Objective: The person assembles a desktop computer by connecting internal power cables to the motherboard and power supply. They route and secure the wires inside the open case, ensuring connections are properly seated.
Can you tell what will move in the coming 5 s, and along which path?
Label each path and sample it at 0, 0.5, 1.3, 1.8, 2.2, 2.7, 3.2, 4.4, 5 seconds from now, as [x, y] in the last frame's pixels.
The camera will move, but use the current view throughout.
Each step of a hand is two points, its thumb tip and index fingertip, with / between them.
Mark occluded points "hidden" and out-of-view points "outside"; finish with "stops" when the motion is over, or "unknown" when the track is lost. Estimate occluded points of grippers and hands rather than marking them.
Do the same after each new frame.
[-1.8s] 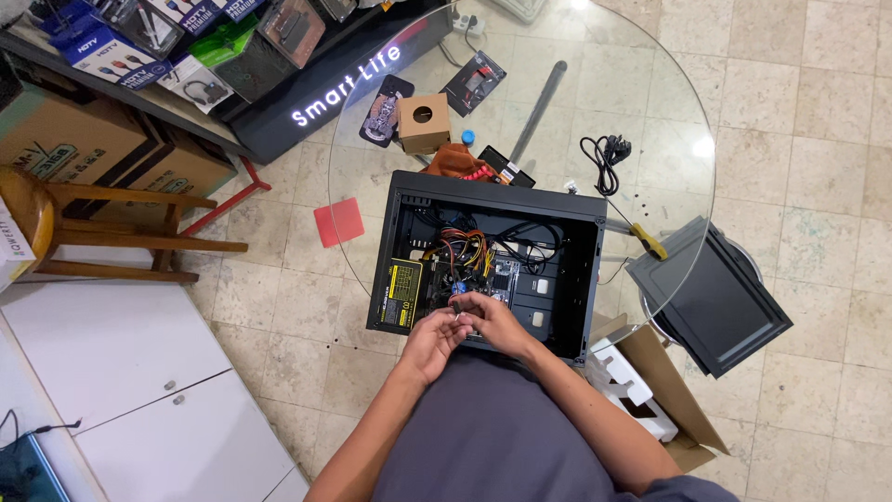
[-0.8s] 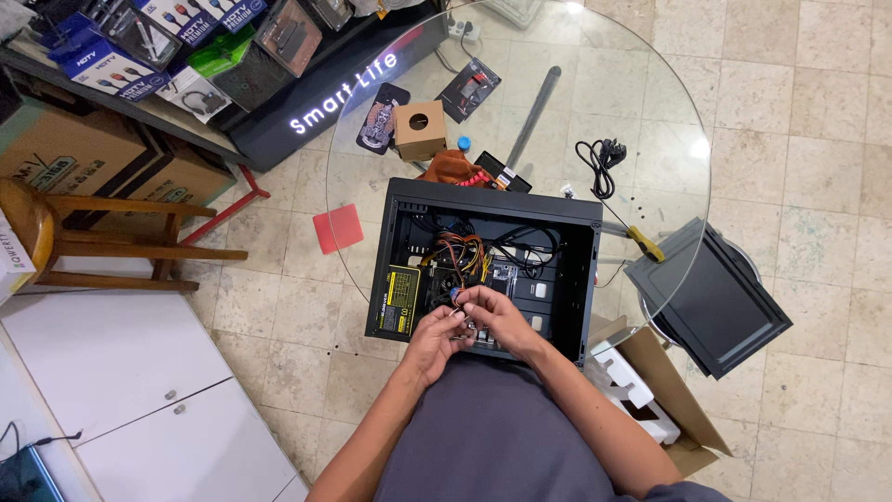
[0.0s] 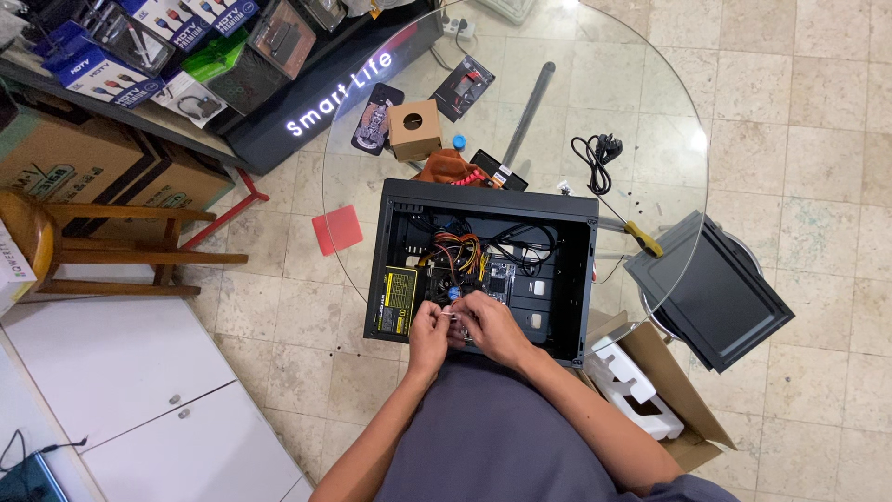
thick red-orange motherboard power cable bundle: [454, 245] [454, 245] [465, 254] [441, 242] [438, 241] [433, 264] [454, 263] [466, 231] [463, 244]
yellow and black CPU power cable: [475, 258] [475, 258] [475, 258] [460, 242] [446, 238] [399, 246] [414, 229] [426, 229] [382, 227]
thin multicolored drive power cable with black connectors: hidden hidden hidden hidden hidden hidden hidden [431, 238] [361, 246]
left hand: [454, 309]/[450, 319] [474, 324]/[467, 331] [450, 255]/[453, 242] [438, 252]/[437, 246] [426, 238]/[449, 213] [418, 245]/[425, 253] [422, 219]/[426, 219] [444, 259]/[446, 255] [371, 226]/[364, 227]
right hand: [457, 316]/[454, 313] [616, 285]/[616, 281] [534, 290]/[531, 279] [457, 276]/[467, 235] [457, 244]/[455, 256] [451, 280]/[445, 290] [472, 308]/[470, 306] [476, 268]/[473, 264] [499, 267]/[496, 259]

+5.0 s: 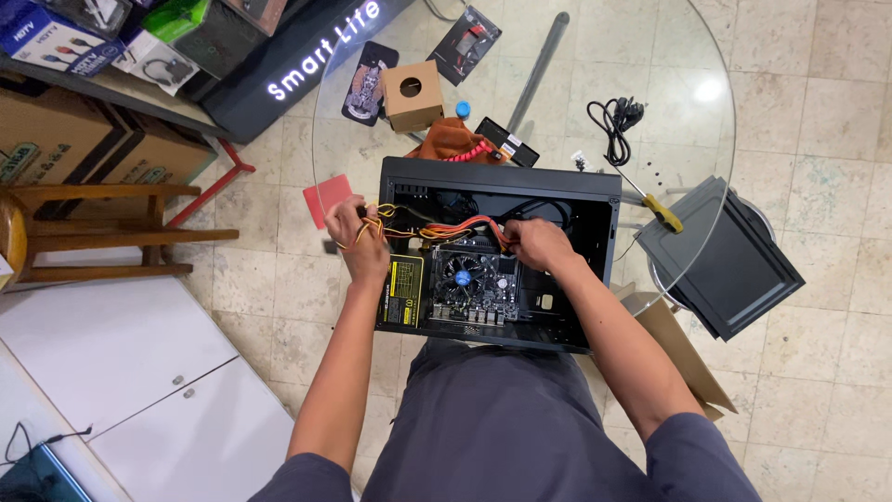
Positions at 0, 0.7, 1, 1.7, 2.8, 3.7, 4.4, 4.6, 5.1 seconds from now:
thick red-orange motherboard power cable bundle: [471, 223] [467, 227] [465, 230] [463, 234] [465, 240] [464, 234] [457, 234] [466, 235] [466, 236]
yellow and black CPU power cable: [385, 212] [398, 210] stops
thin multicolored drive power cable with black connectors: [362, 231] [372, 241] stops

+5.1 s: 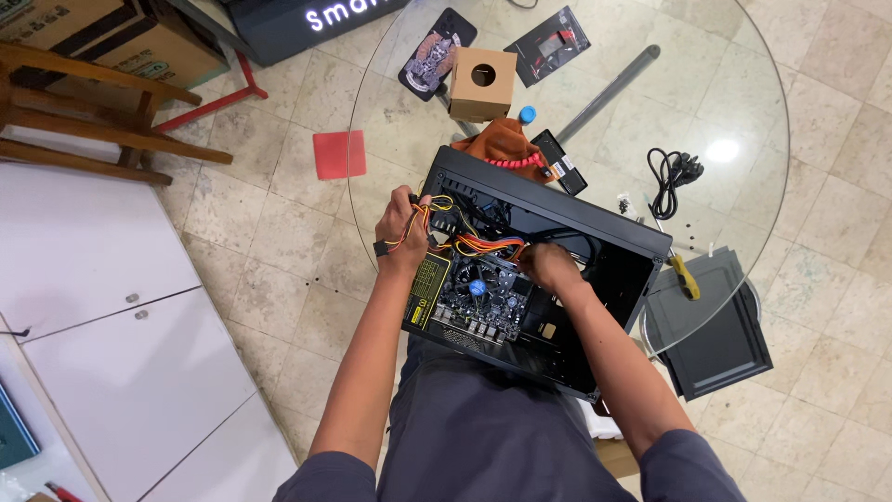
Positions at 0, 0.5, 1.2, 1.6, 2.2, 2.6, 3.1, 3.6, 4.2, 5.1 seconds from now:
thick red-orange motherboard power cable bundle: [492, 244] [488, 250] [491, 241] [485, 242] [494, 252] [492, 258] [503, 261] stops
yellow and black CPU power cable: [440, 204] [440, 205] [442, 205] [442, 204] [454, 225] [456, 211] [467, 202] [462, 215] [476, 220] [486, 249]
thin multicolored drive power cable with black connectors: [407, 229] [406, 231] [411, 231] [411, 232] [401, 265] [401, 225] [416, 209] [415, 212] [424, 227] [450, 247]
left hand: [430, 199]/[411, 193] [429, 200]/[410, 196] [433, 200]/[412, 195] [433, 201]/[414, 196] [435, 232]/[429, 231] [438, 211]/[427, 204] [455, 204]/[447, 193] [452, 209]/[452, 199] [459, 224]/[460, 210] [494, 258]/[487, 235]
right hand: [525, 273]/[520, 264] [525, 269]/[525, 265] [512, 264]/[512, 261] [506, 267]/[509, 267] [478, 256]/[487, 250] [501, 259]/[489, 264] [511, 290]/[506, 300] [523, 272]/[528, 247] [525, 266]/[540, 249] [500, 263]/[509, 249]

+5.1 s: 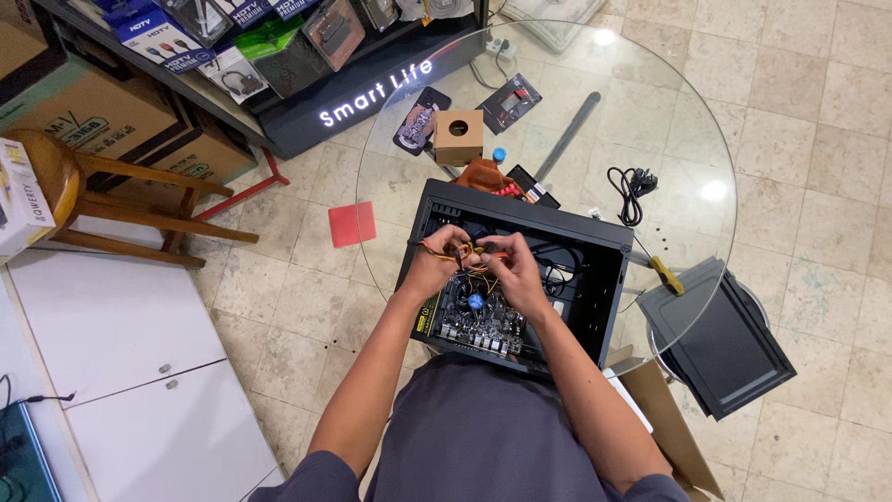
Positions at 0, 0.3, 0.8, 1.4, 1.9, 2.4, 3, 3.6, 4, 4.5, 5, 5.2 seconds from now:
thick red-orange motherboard power cable bundle: [484, 257] [484, 257] [484, 257] [484, 257] [484, 257] [484, 257] [471, 252] [466, 254] [466, 257] [472, 260] stops
yellow and black CPU power cable: [471, 250] [491, 257] [497, 252] [498, 246] [504, 249] [500, 254] [468, 267] [467, 268] [466, 270] [474, 272] [483, 268] [484, 271]
thin multicolored drive power cable with black connectors: [442, 254] [433, 224] [475, 192] stops
left hand: [480, 259]/[472, 242] [449, 219]/[424, 242] [477, 260]/[481, 244] [487, 277]/[474, 271] [485, 255]/[492, 262] [472, 272]/[475, 268] [468, 278]/[466, 267] [466, 279]/[468, 267] [470, 278]/[470, 273] [472, 275]/[464, 272] [472, 266]/[467, 269] [477, 264]/[468, 266]
right hand: [483, 256]/[488, 245] [500, 262]/[511, 243] [517, 252]/[523, 243] [522, 253]/[526, 244] [539, 247]/[541, 242] [545, 248]/[541, 249] [477, 274]/[478, 264] [473, 271]/[475, 259] [472, 277]/[477, 270] [489, 275]/[488, 270] [502, 268]/[504, 263] [500, 276]/[496, 275]

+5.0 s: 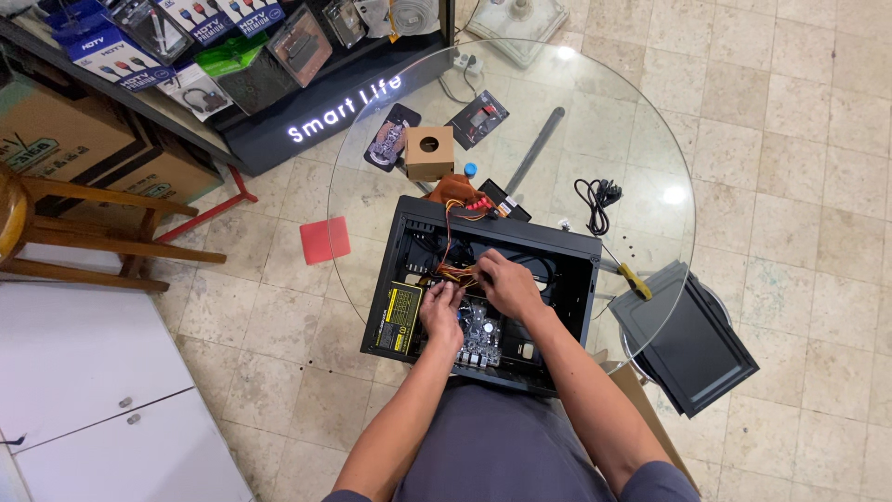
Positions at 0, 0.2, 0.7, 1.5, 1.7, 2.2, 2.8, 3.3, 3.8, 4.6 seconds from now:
yellow and black CPU power cable: [460, 282] [462, 285] [458, 285] [465, 290] [466, 287] [490, 249] [492, 255] [501, 262] [496, 267] [482, 271]
left hand: [449, 281]/[444, 283] [454, 278]/[445, 280] [448, 285]/[443, 280] [451, 288]/[444, 293] [457, 293]/[447, 289] [487, 261]/[481, 241] [495, 263]/[496, 233] [504, 262]/[506, 249] [497, 267]/[493, 256] [465, 254]/[466, 239]
right hand: [479, 281]/[481, 276] [478, 290]/[473, 289] [473, 290]/[473, 286] [467, 285]/[468, 286] [466, 276]/[471, 279] [500, 238]/[508, 235] [505, 253]/[502, 242] [504, 257]/[504, 251] [499, 260]/[498, 253] [501, 279]/[499, 269]

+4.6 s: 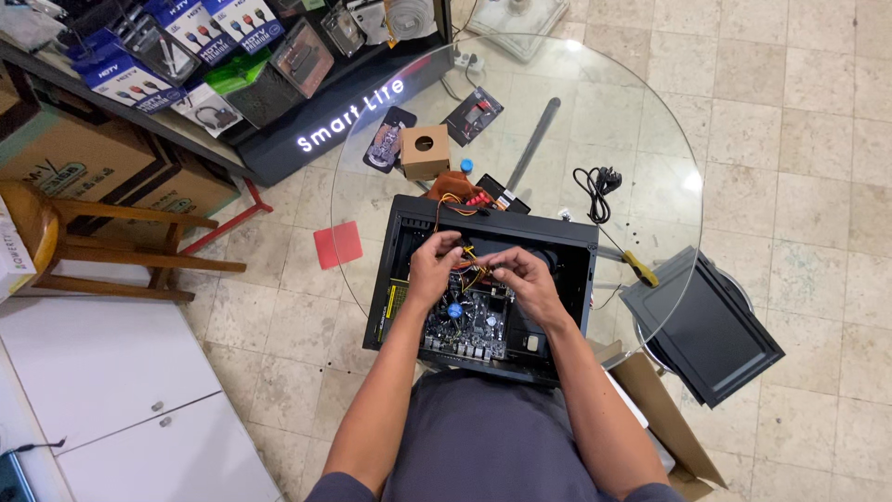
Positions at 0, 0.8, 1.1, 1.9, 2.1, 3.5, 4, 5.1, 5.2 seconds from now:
yellow and black CPU power cable: [474, 265] [461, 307] [459, 299] [458, 343] [453, 343] [459, 309] [451, 296] [455, 312] [457, 312]
left hand: [459, 250]/[459, 234] [448, 314]/[445, 314] [446, 356]/[440, 355] [451, 376]/[450, 378] [438, 371]/[439, 379] [401, 432]/[399, 432] [400, 458]/[398, 458] outside outside
right hand: [490, 272]/[488, 262] [446, 326]/[439, 312] [449, 345]/[445, 333] [450, 373]/[455, 371] [447, 376]/[446, 366] [454, 341]/[452, 334] [432, 335]/[430, 326] [429, 338]/[423, 340] [435, 334]/[427, 341]

